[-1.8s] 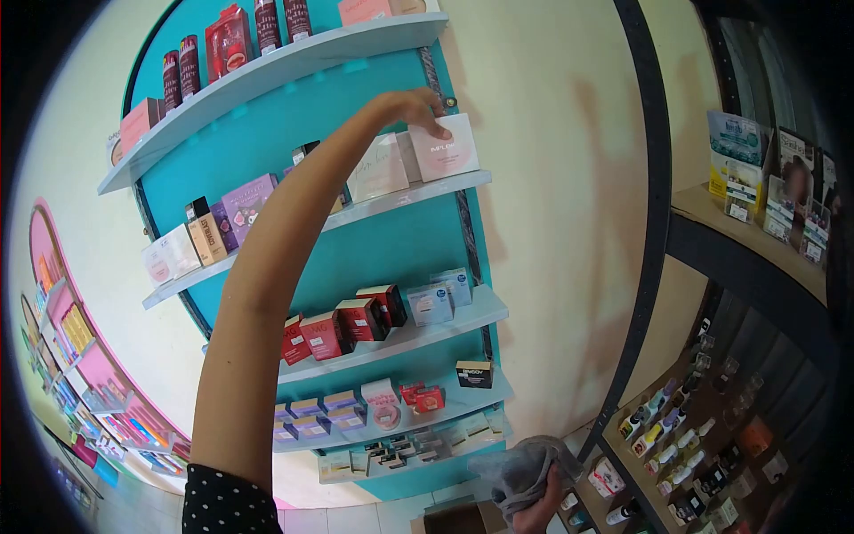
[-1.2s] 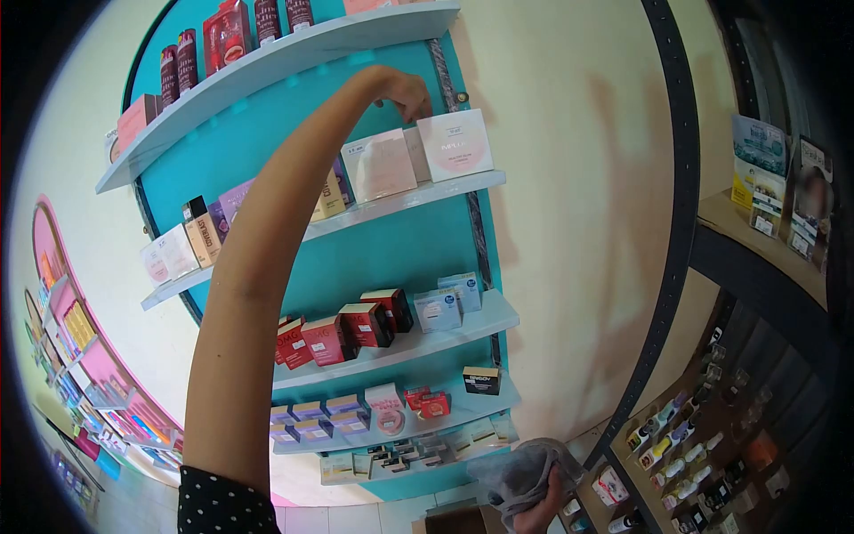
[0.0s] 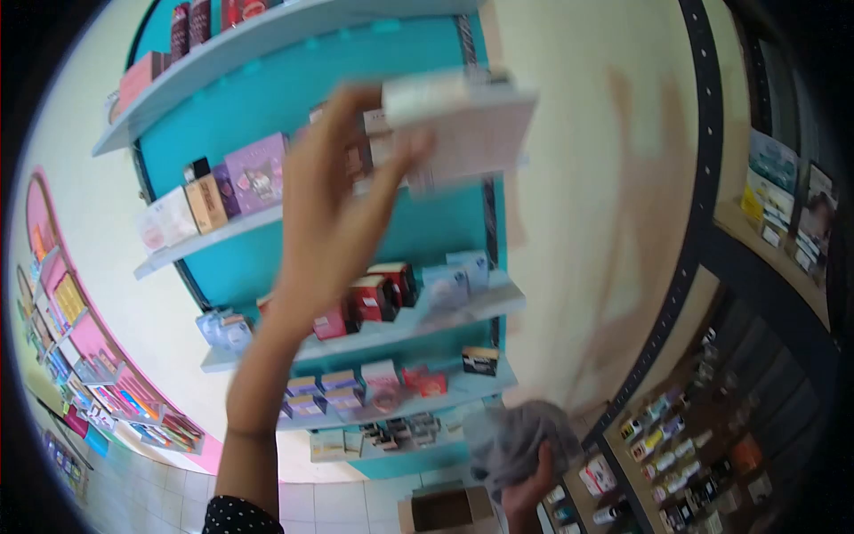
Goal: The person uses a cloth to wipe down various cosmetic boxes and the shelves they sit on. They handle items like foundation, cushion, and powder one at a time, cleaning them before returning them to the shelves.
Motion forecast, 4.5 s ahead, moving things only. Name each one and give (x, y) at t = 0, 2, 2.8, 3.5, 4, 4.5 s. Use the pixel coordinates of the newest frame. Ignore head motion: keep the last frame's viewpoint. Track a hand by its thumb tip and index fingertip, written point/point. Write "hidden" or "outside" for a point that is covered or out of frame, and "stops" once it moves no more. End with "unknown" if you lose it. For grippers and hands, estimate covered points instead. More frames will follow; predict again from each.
grey cloth: (520, 445) (497, 506) (442, 502) (500, 487) (506, 466) (520, 453)
pale pink box with script lettering: (456, 131) (489, 484) (421, 501) (457, 453) (435, 37) (425, 81)
left hand: (436, 147)/(403, 100) (461, 526)/(454, 466) outside/(442, 458) (447, 457)/(452, 423) (428, 29)/(416, 10) (423, 71)/(419, 57)
right hand: (548, 444)/(535, 425) (546, 465)/(522, 450) (430, 521)/(434, 487) (514, 474)/(515, 445) (527, 450)/(525, 433) (544, 440)/(536, 429)

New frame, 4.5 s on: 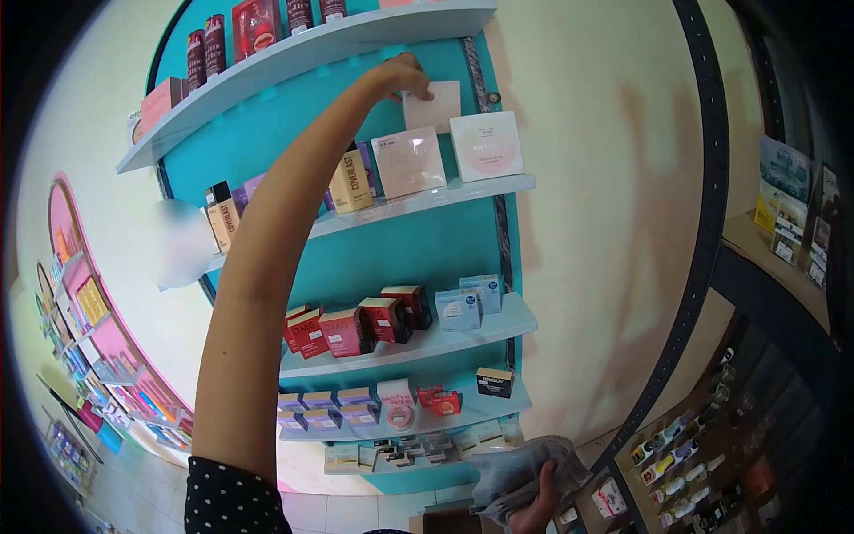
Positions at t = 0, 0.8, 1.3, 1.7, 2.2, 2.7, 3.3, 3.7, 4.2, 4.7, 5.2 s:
grey cloth: (523, 475) (519, 478) (520, 476) (521, 476) (531, 417) (359, 442) (521, 209) (472, 207) (416, 220) (362, 227) (290, 249)
pale pink box with script lettering: (432, 107) (443, 149) (446, 150) (447, 151) hidden hidden hidden hidden hidden hidden hidden
left hand: (431, 97)/(427, 82) (428, 136)/(429, 135) (429, 138)/(437, 133) (438, 99)/(436, 88) (494, 494)/(489, 449) (331, 467)/(337, 444) (258, 471)/(262, 450) (240, 470)/(244, 460) (236, 467)/(240, 459) (233, 472)/(236, 463) (232, 474)/(235, 465)
right hand: (547, 463)/(541, 452) (537, 466)/(541, 452) (537, 465)/(541, 452) (543, 464)/(543, 449) (561, 408)/(537, 389) (376, 494)/(406, 422) (526, 198)/(509, 195) (469, 179)/(451, 168) (401, 200)/(382, 192) (356, 216)/(337, 209) (288, 236)/(274, 233)

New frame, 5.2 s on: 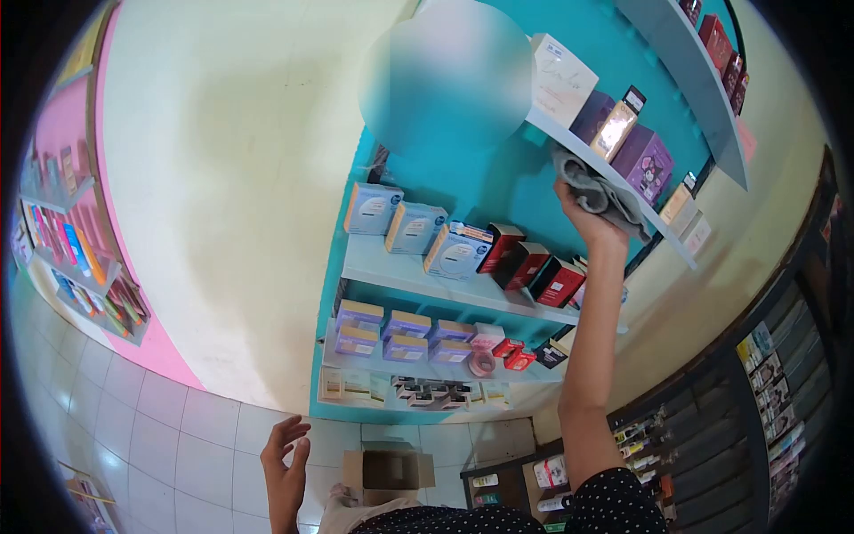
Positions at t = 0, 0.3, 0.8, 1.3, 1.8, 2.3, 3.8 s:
grey cloth: (599, 194) (541, 154) (544, 160) (677, 273) (654, 358) (541, 446) (465, 433)
light blue powder box: (372, 210) (372, 210) (372, 210) (372, 210) (372, 210) (347, 280) (409, 360)
left hand: (303, 441)/(297, 420) (311, 442)/(305, 421) (304, 452)/(297, 431) (348, 433)/(340, 412) (361, 210)/(340, 188) (344, 275)/(326, 267) (414, 367)/(396, 343)
right hand: (603, 181)/(587, 160) (541, 129)/(518, 108) (538, 118)/(526, 113) (671, 260)/(661, 249) (669, 372)/(662, 352) (567, 417)/(542, 407) (466, 429)/(473, 405)

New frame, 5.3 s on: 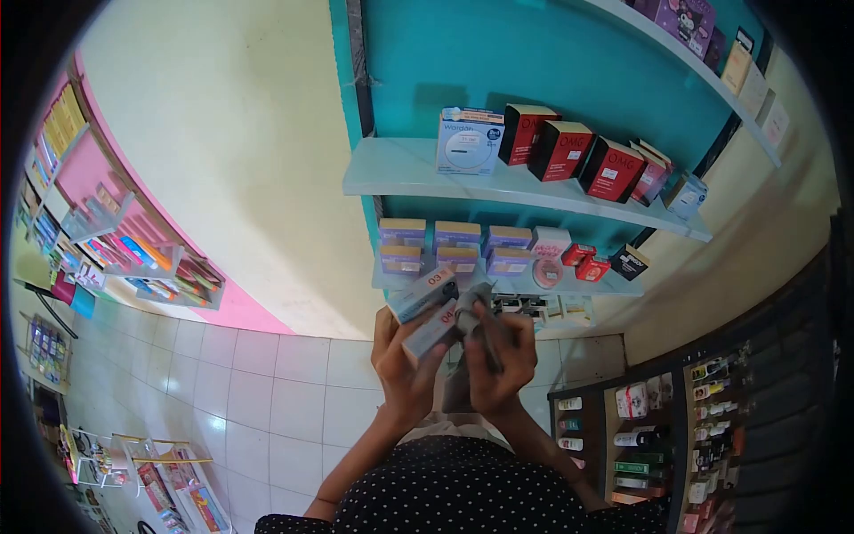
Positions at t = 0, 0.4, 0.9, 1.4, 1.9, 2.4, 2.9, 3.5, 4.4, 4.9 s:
grey cloth: (470, 327) (494, 352) (508, 339) (506, 354) (535, 419) (522, 420) (531, 419) (527, 420) (487, 352) (506, 391)
light blue powder box: (430, 336) (470, 360) (474, 368) (478, 376) (473, 371) (341, 150) (374, 124) (377, 123) (376, 100) (376, 100)
light blue powder box: (423, 294) (468, 315) (474, 342) (487, 327) (495, 335) (498, 344) (512, 352) (504, 353) (467, 331) (376, 134)
left hand: (442, 341)/(432, 311) (494, 364)/(471, 328) (490, 378)/(492, 349) (495, 371)/(488, 345) (464, 364)/(474, 346) (335, 134)/(341, 133) (381, 121)/(369, 109) (378, 141)/(362, 116) (471, 344)/(461, 320) (370, 136)/(357, 125)
right hand: (464, 341)/(478, 307) (496, 359)/(502, 328) (500, 366)/(513, 334) (498, 382)/(510, 350) (510, 370)/(510, 334) (508, 370)/(507, 346) (522, 376)/(523, 354) (517, 375)/(516, 355) (491, 354)/(505, 346) (521, 363)/(524, 363)

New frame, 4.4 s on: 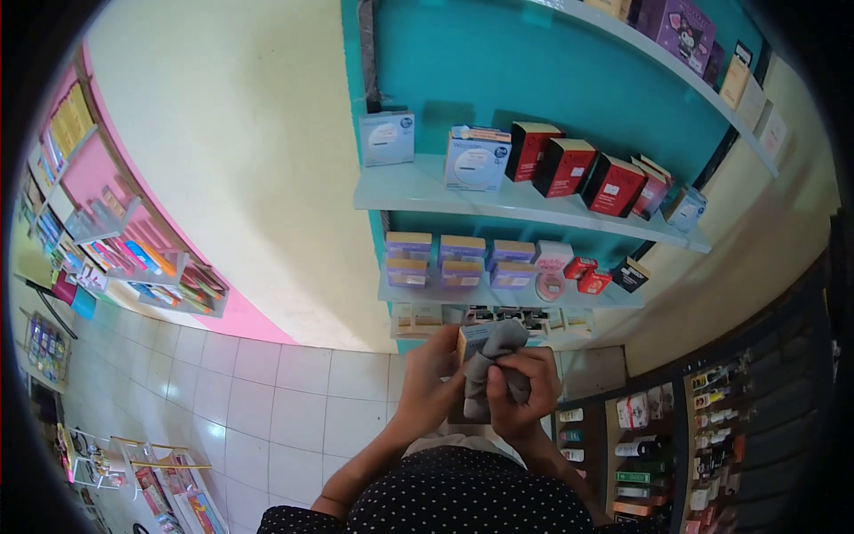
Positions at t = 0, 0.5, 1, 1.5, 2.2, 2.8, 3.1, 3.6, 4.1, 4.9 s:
grey cloth: (494, 363) (511, 400) (519, 400) (541, 391) (529, 333) (544, 344) (530, 381) (548, 391) (485, 196) (494, 243)
light blue powder box: (474, 343) (387, 151) stops
blue Wardah powder boxes with peach tops: (476, 158) (476, 158) (476, 158) (476, 158) (505, 308) (530, 324) (475, 187) (473, 148) (314, 250) (297, 311)
left hand: (477, 355)/(468, 332) (381, 152)/(369, 141) (385, 152)/(366, 141) (481, 171)/(441, 123) (501, 334)/(490, 305) (518, 349)/(512, 319) (463, 198)/(450, 177) (464, 149)/(455, 132) (295, 268)/(279, 251) (278, 325)/(272, 316)
right hand: (497, 365)/(511, 357) (526, 373)/(528, 373) (535, 373)/(536, 376) (576, 355)/(555, 347) (511, 354)/(536, 317) (534, 354)/(555, 325) (533, 376)/(546, 347) (557, 376)/(570, 350) (483, 187)/(489, 175) (464, 194)/(459, 178)

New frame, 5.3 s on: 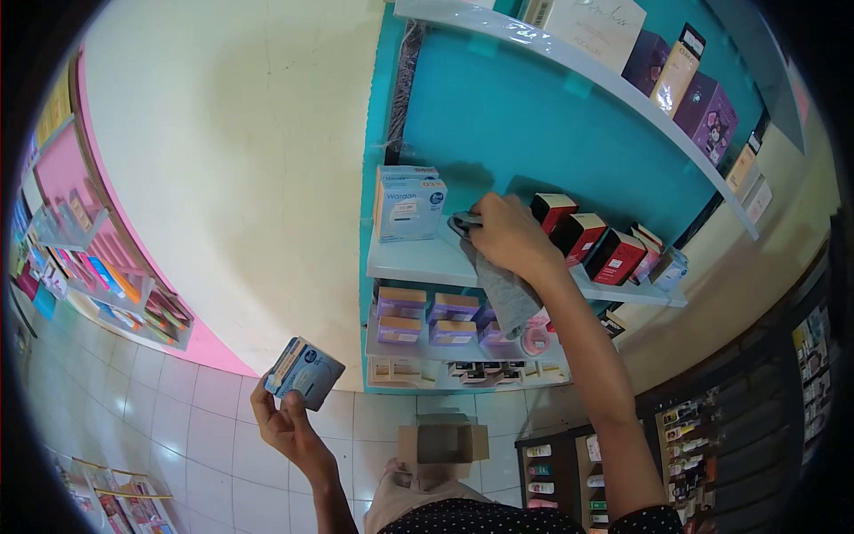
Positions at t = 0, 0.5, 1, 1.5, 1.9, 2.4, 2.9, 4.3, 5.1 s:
grey cloth: (496, 278) (512, 311) (502, 443) (557, 469) (576, 469) (593, 460) (604, 461) (624, 405) (611, 433)
blue Wardah powder boxes with peach tops: (306, 372) (293, 369) (316, 360) (508, 223) (496, 217) stops
red OMG box: (615, 258) (615, 258) (615, 258) (615, 258) (615, 258) (615, 258) (615, 258) (608, 389) (615, 266)
left hand: (287, 391)/(273, 376) (279, 387)/(265, 373) (295, 374)/(273, 356) (498, 227)/(485, 203) (485, 222)/(473, 198) (484, 229)/(473, 199) (635, 260)/(636, 228) (642, 416)/(599, 375) (637, 259)/(623, 245)
right hand: (484, 227)/(485, 221) (495, 274)/(484, 246) (465, 419)/(449, 393) (545, 448)/(539, 429) (568, 446)/(564, 431) (587, 439)/(580, 425) (596, 442)/(593, 428) (606, 422)/(626, 395) (611, 429)/(621, 405)

